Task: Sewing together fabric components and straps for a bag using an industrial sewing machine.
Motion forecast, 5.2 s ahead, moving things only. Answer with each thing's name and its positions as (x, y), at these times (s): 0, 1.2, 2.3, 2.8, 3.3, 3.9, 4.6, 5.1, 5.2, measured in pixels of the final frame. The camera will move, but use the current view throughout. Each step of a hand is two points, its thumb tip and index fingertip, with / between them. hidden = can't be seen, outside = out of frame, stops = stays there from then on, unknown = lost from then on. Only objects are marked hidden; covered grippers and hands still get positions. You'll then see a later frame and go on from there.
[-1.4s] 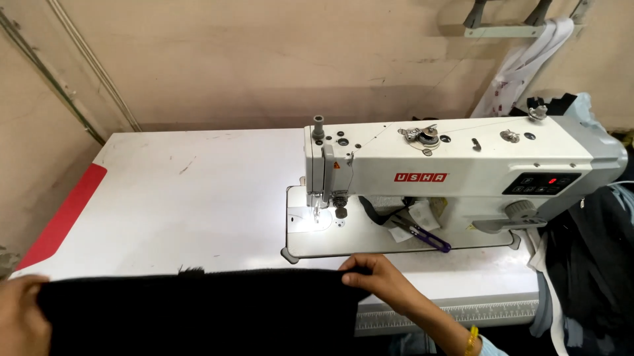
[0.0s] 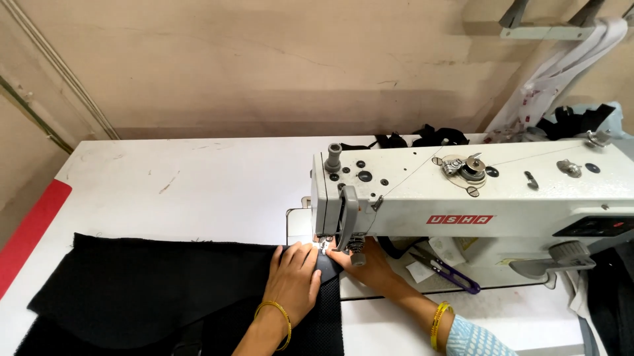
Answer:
black bag panel with buckle strap: (183, 302) (179, 302) (241, 210) (241, 209) (231, 196) (133, 242) (95, 278) (96, 273) (96, 272)
purple thread snips: (448, 272) (448, 272) (448, 272) (448, 272) (448, 272) (439, 267) (323, 324) (297, 275) (297, 277)
left hand: (318, 274)/(315, 249) (318, 268)/(314, 244) (314, 255)/(304, 228) (312, 255)/(303, 229) (306, 231)/(300, 208) (258, 240)/(232, 225) (254, 244)/(255, 237) stops
right hand: (330, 253)/(335, 243) (338, 247)/(343, 239) (331, 262)/(339, 257) (332, 259)/(340, 250) (344, 273)/(348, 266) (441, 275)/(442, 263) (318, 304)/(305, 320) (296, 256)/(281, 269) (295, 257)/(282, 270)

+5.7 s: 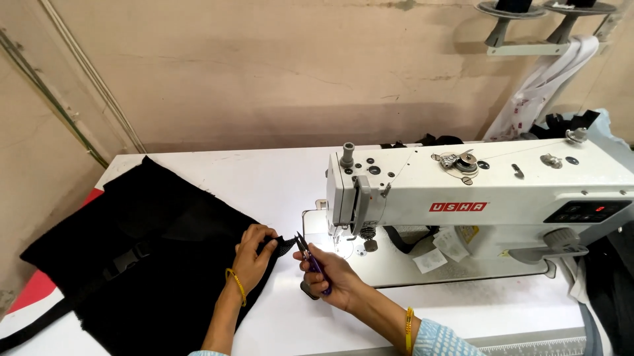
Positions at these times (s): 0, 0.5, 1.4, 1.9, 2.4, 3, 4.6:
black bag panel with buckle strap: (144, 259) (149, 259) (217, 272) (226, 281) (206, 290) (201, 281) (218, 274)
purple thread snips: (312, 261) (339, 289) (299, 295) (290, 289) (298, 281) (301, 280) (409, 285)
left hand: (276, 241)/(275, 237) (241, 238)/(214, 226) (247, 269)/(210, 243) (178, 293)/(174, 288) (71, 355)/(61, 329) (121, 315)/(91, 308) (157, 321)/(144, 307)
right hand: (312, 244)/(299, 258) (337, 270)/(325, 288) (300, 304)/(297, 297) (294, 296)/(291, 287) (298, 287)/(298, 278) (305, 287)/(304, 276) outside

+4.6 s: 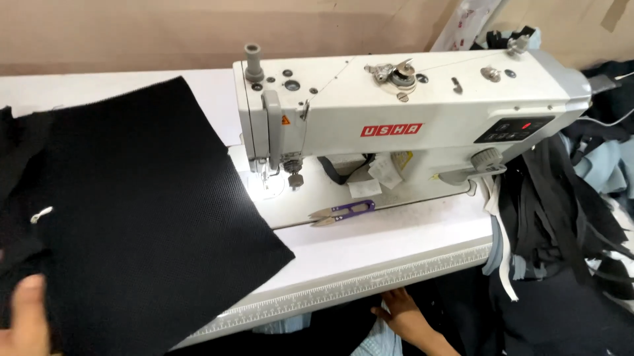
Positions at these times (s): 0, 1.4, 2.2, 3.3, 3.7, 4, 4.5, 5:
black bag panel with buckle strap: (124, 218) (138, 141) (138, 141) (90, 165) (94, 160) (91, 163) (78, 201) (79, 270)
smooth black fabric piece: hidden (117, 259) (201, 197) (223, 216) (224, 214) (227, 213) (215, 232) (227, 277)
left hand: (36, 280)/(13, 266) outside/(71, 56) (157, 111)/(162, 94) (185, 112)/(179, 95) (182, 106)/(176, 91) (183, 106)/(175, 90) (207, 155)/(198, 129) (234, 232)/(237, 200)
right hand: (375, 311)/(378, 288) (251, 307)/(240, 251) (278, 258)/(270, 240) (315, 258)/(302, 247) (304, 277)/(297, 270) (311, 268)/(309, 260) (309, 299)/(311, 291) (274, 258)/(266, 236)

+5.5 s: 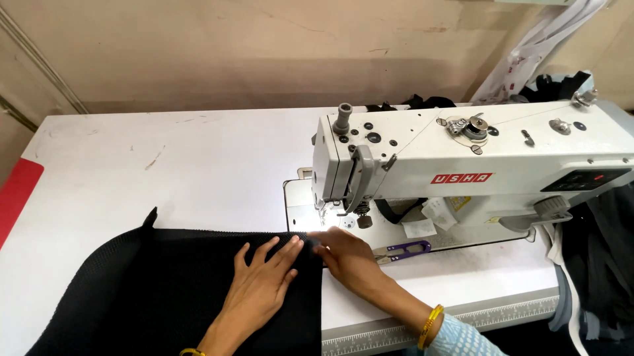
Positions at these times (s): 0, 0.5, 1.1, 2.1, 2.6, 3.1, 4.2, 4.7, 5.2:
black bag panel with buckle strap: (178, 295) (177, 296) (175, 293) (197, 294) (200, 297) (203, 296) (208, 303) (204, 280) (218, 259)
smooth black fabric piece: (292, 311) (294, 311) (293, 312) (306, 309) (309, 311) (311, 308) (309, 313) (307, 289) (310, 278)
left hand: (293, 272)/(300, 238) (295, 275)/(302, 241) (298, 280)/(301, 249) (312, 272)/(313, 240) (314, 274)/(315, 241) (312, 267)/(310, 234) (308, 265)/(309, 234) (302, 232)/(301, 207) (303, 218)/(299, 201)
right hand: (317, 251)/(311, 235) (320, 243)/(323, 237) (323, 234)/(326, 227) (329, 246)/(329, 226) (326, 239)/(329, 220) (326, 235)/(323, 227) (361, 316)/(336, 306) (353, 275)/(330, 268) (363, 256)/(355, 245)

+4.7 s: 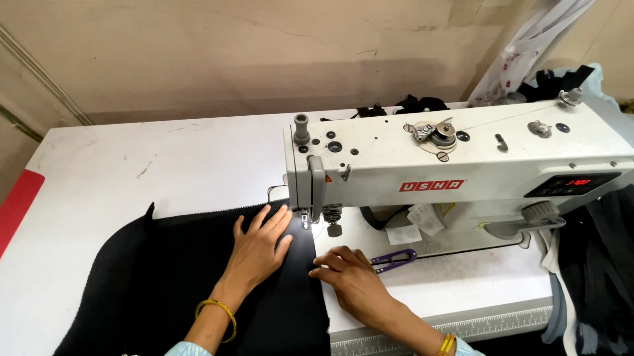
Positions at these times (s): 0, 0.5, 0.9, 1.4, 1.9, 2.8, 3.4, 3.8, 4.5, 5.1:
black bag panel with buckle strap: (183, 287) (202, 266) (198, 269) (203, 278) (203, 278) (203, 278) (200, 282) (199, 280) (193, 281) (188, 283)
smooth black fabric piece: (287, 297) (294, 285) (295, 290) (288, 293) (288, 293) (288, 293) (308, 292) (311, 292) (313, 300) (294, 296)
small white label: (403, 234) (403, 234) (395, 234) (379, 305) (369, 307) (361, 295) (325, 244) (316, 237) hidden hidden
left hand: (288, 239)/(288, 214) (290, 225)/(288, 207) (286, 252)/(285, 222) (357, 299)/(366, 293) (360, 301)/(359, 300) (354, 299)/(351, 291) (306, 244)/(303, 246) (309, 245)/(306, 247) (318, 266)/(312, 253) (281, 290)/(280, 266)
right hand: (337, 282)/(315, 275) (347, 264)/(339, 253) (408, 239)/(406, 231) (383, 311)/(386, 280) (374, 318)/(377, 282) (374, 292)/(371, 293) (331, 237)/(333, 234) (321, 231)/(319, 233) (335, 249)/(326, 237) (340, 277)/(318, 263)

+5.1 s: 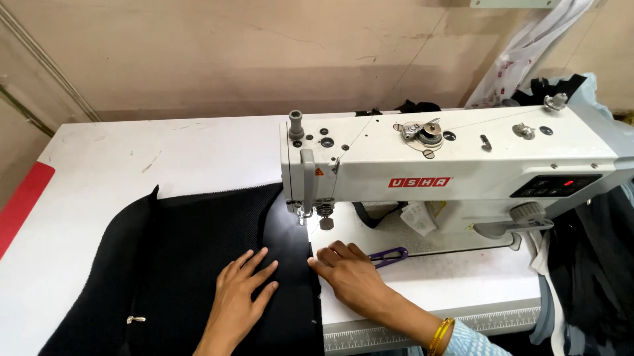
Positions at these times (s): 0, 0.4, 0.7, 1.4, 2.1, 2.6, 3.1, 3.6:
black bag panel with buckle strap: (183, 275) (191, 258) (191, 261) (186, 265) (185, 245) (172, 256) (170, 272) (170, 272)
smooth black fabric piece: (287, 292) (287, 279) (286, 279) (280, 283) (272, 263) (263, 262) (252, 210) (252, 210)
left hand: (275, 286)/(275, 263) (276, 264)/(277, 244) (263, 262)/(260, 241) (246, 298)/(246, 286) (243, 277)/(245, 264) (186, 276)/(183, 260) unknown
right hand: (333, 274)/(311, 260) (328, 255)/(309, 240) (329, 269)/(316, 254) (326, 319)/(313, 312) (323, 304)/(304, 295) (293, 279)/(291, 273) (210, 336)/(192, 279) outside

